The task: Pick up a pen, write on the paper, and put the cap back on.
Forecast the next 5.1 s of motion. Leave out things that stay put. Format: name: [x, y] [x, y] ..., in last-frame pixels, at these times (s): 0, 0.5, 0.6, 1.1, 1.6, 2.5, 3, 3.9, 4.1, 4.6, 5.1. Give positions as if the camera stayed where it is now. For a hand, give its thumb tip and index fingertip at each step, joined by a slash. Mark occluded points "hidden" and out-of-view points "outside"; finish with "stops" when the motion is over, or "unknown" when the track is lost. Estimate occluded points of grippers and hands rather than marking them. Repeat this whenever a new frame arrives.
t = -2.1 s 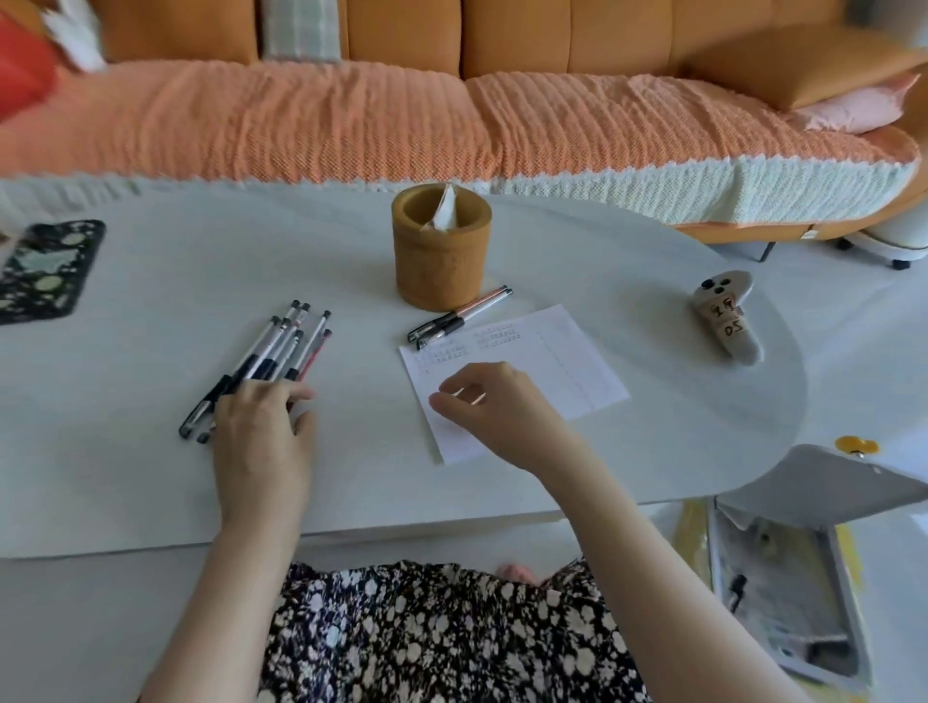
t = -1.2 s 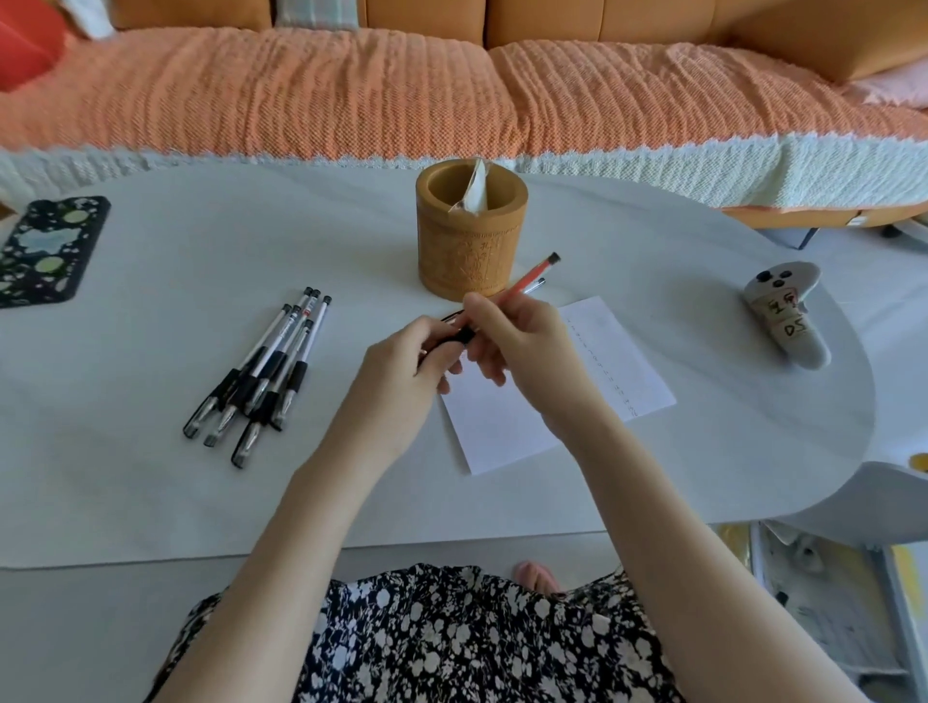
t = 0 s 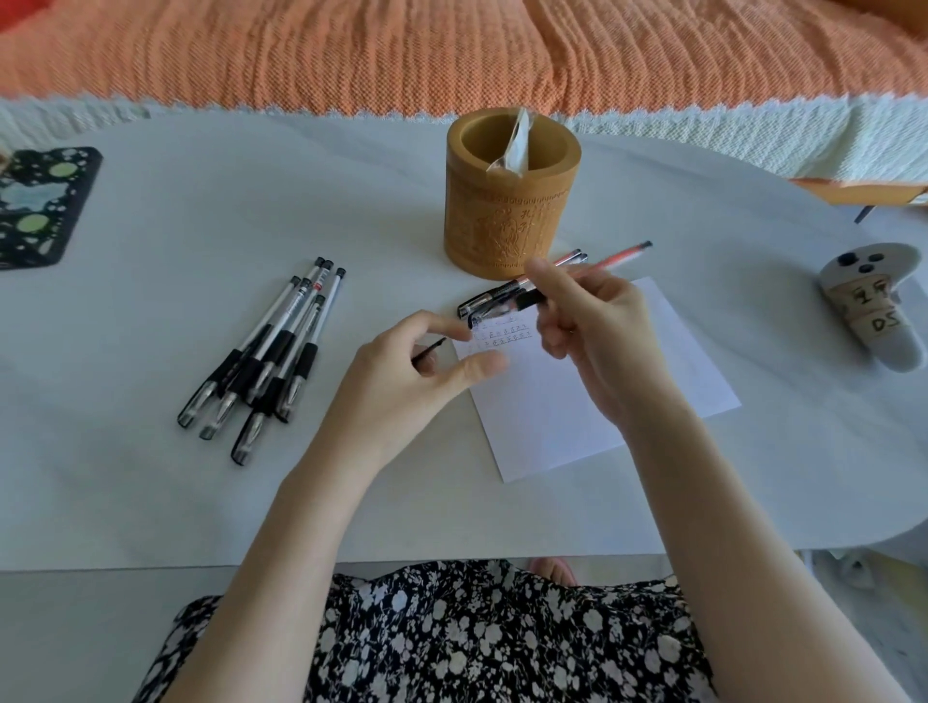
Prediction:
red gel pen with black grip: [568, 281] [586, 304] [577, 298] [571, 298] [568, 298] [568, 297] [570, 296] [568, 297] [566, 298] [568, 296] [596, 287]
left hand: [504, 356]/[477, 341] [501, 386]/[474, 339] [501, 389]/[474, 342] [501, 389]/[474, 342] [499, 390]/[473, 345] [499, 390]/[473, 348] [498, 389]/[473, 347] [499, 388]/[473, 346] [500, 388]/[474, 343] [499, 387]/[473, 343] [467, 355]/[479, 324]
right hand: [526, 266]/[532, 294] [504, 279]/[513, 319] [494, 283]/[521, 333] [509, 305]/[527, 342] [505, 304]/[523, 342] [510, 313]/[531, 344] [511, 311]/[529, 343] [507, 313]/[527, 345] [507, 314]/[531, 347] [510, 315]/[535, 340] [547, 252]/[518, 304]

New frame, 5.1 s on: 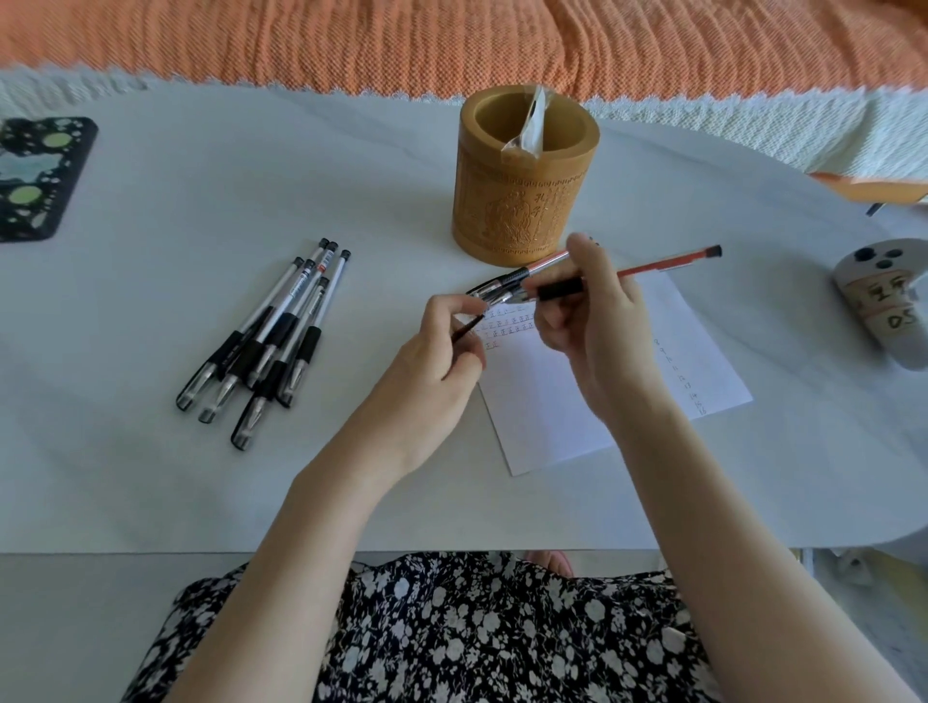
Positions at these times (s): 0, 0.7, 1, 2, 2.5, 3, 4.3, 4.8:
red gel pen with black grip: [612, 275] [540, 280] [541, 278] [528, 281] [522, 275] [532, 270] hidden hidden
clear gel pen with black grip: [313, 329] [313, 329] [313, 329] [313, 329] [320, 320] [326, 312] [489, 302] [525, 282]
left hand: [476, 343]/[489, 311] [488, 337]/[499, 286] [485, 337]/[481, 322] [478, 315]/[475, 327] [380, 309]/[387, 289] [320, 326]/[340, 290] [491, 320]/[459, 274] [483, 302]/[496, 311]
right hand: [562, 238]/[531, 291] [502, 278]/[498, 317] [509, 291]/[494, 311] [498, 289]/[490, 321] [529, 259]/[520, 301] [568, 294]/[559, 269] [487, 255]/[473, 292] [484, 277]/[492, 301]

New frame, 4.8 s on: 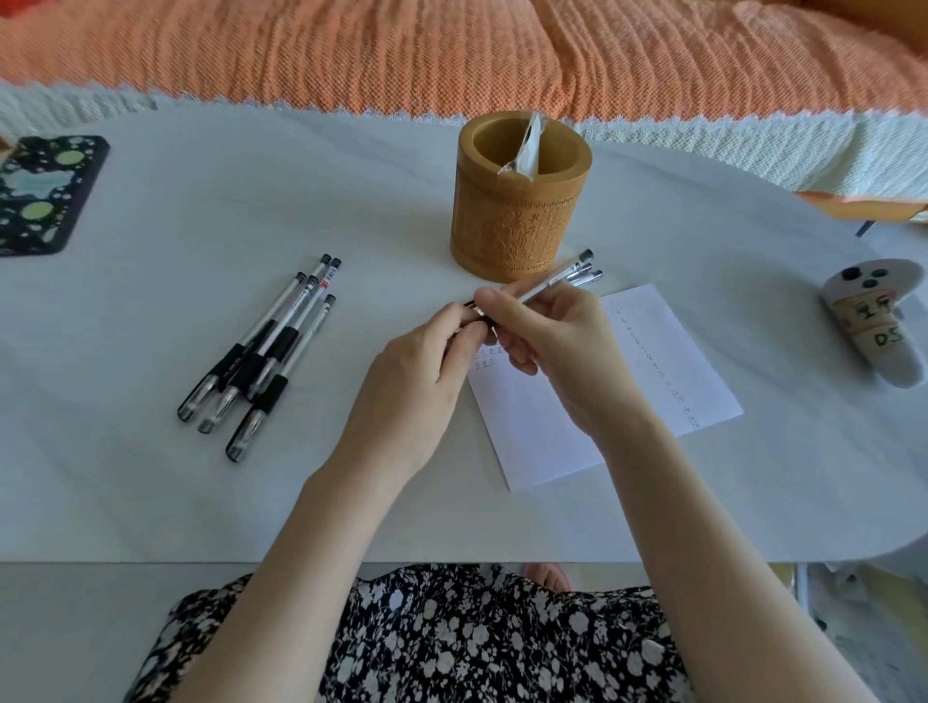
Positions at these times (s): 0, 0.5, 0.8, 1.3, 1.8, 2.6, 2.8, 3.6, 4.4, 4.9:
clear gel pen with black grip: [519, 300] [526, 304] [595, 298] [590, 302] [590, 304] [585, 304] stops
left hand: [479, 319]/[492, 327] [495, 321]/[512, 328] [506, 383]/[482, 351] [513, 399]/[483, 350] stops
right hand: [480, 294]/[488, 318] [497, 292]/[505, 317] [574, 273]/[555, 273] [517, 302]/[554, 338] [526, 310]/[555, 339] [525, 310]/[557, 338] [525, 311]/[557, 339] [523, 320]/[548, 340] stops

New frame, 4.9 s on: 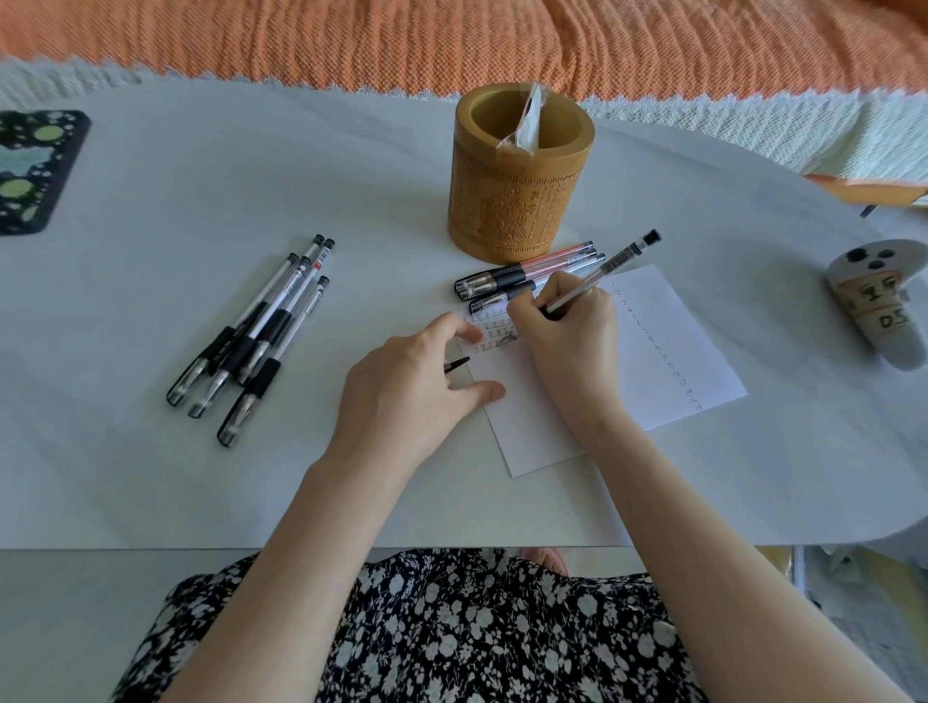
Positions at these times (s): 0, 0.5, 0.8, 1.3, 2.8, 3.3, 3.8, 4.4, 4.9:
clear gel pen with black grip: [584, 284] [587, 283] [613, 276] [578, 289] [543, 285] [520, 266] [512, 267] stops
clear gel pen with black grip: [273, 362] [273, 362] [273, 362] [273, 362] [273, 362] [273, 362] [289, 355] [308, 347] [467, 316]
clear gel pen with red label: hidden hidden hidden hidden [272, 318] [272, 318] [289, 314] [308, 310] [295, 318]
left hand: [511, 382]/[479, 336] [511, 381]/[481, 333] [513, 371]/[484, 330] [490, 360]/[500, 320] [486, 317]/[468, 320] [445, 301]/[441, 292] [336, 325]/[344, 304] [324, 319]/[345, 273] [464, 323]/[448, 286]
right hand: [520, 302]/[552, 322] [524, 305]/[556, 318] [544, 270]/[570, 309] [530, 272]/[535, 315] [514, 273]/[500, 312] [529, 247]/[514, 286] [543, 269]/[513, 288] [524, 279]/[495, 301] [462, 293]/[458, 316]

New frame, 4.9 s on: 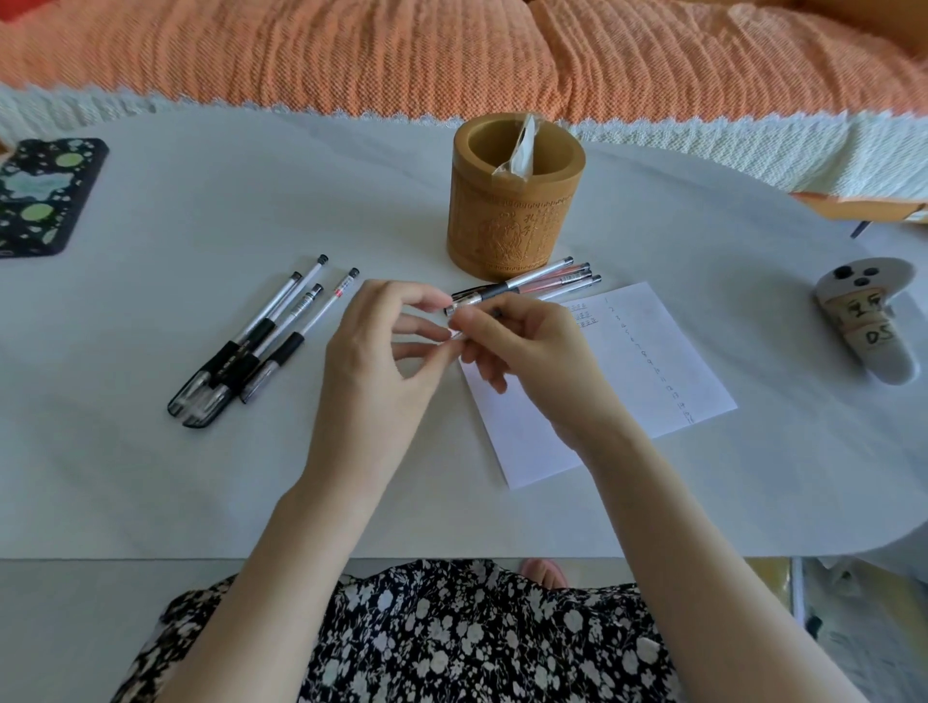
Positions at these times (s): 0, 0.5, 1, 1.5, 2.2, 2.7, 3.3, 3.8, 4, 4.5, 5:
clear gel pen with black grip: [464, 333] [501, 310] [573, 298] [602, 299] [590, 299] stops
left hand: [461, 340]/[446, 305] [464, 335]/[467, 339] [491, 368]/[460, 352] [508, 405]/[474, 360] stops
right hand: [460, 311]/[456, 332] [543, 256]/[520, 281] [530, 289]/[561, 302] [519, 279]/[533, 326] [525, 307]/[548, 343] [522, 307]/[541, 345] [524, 308]/[549, 344] [522, 312]/[542, 344] stops

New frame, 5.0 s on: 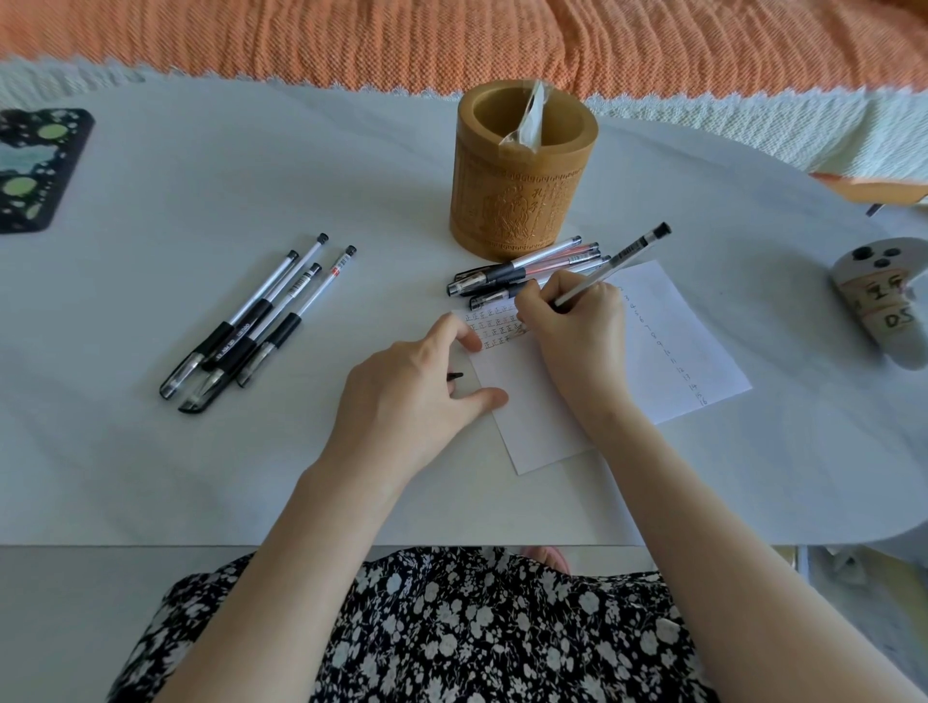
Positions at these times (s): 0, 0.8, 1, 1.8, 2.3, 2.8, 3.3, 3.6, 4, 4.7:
clear gel pen with black grip: [594, 275] [594, 275] [595, 274] [609, 274] [553, 305] [530, 302] [528, 278] [545, 274] [536, 286] [550, 326]
clear gel pen with red label: [297, 316] [297, 316] [297, 316] [297, 316] [297, 316] [297, 316] [297, 316] [297, 316] [297, 316] [327, 331]
left hand: [513, 387]/[479, 342] [513, 384]/[479, 341] [514, 384]/[480, 341] [495, 360]/[497, 317] [503, 357]/[507, 307] [476, 327]/[473, 323] [490, 306]/[487, 314] [472, 296]/[465, 299] [391, 306]/[401, 289] [335, 312]/[346, 284]
right hand: [525, 297]/[549, 330] [529, 297]/[550, 327] [531, 298]/[558, 327] [560, 251]/[530, 295] [492, 300]/[500, 320] [519, 292]/[499, 309] [509, 278]/[504, 304] [535, 258]/[526, 296] [555, 270]/[534, 296] [565, 278]/[541, 305]

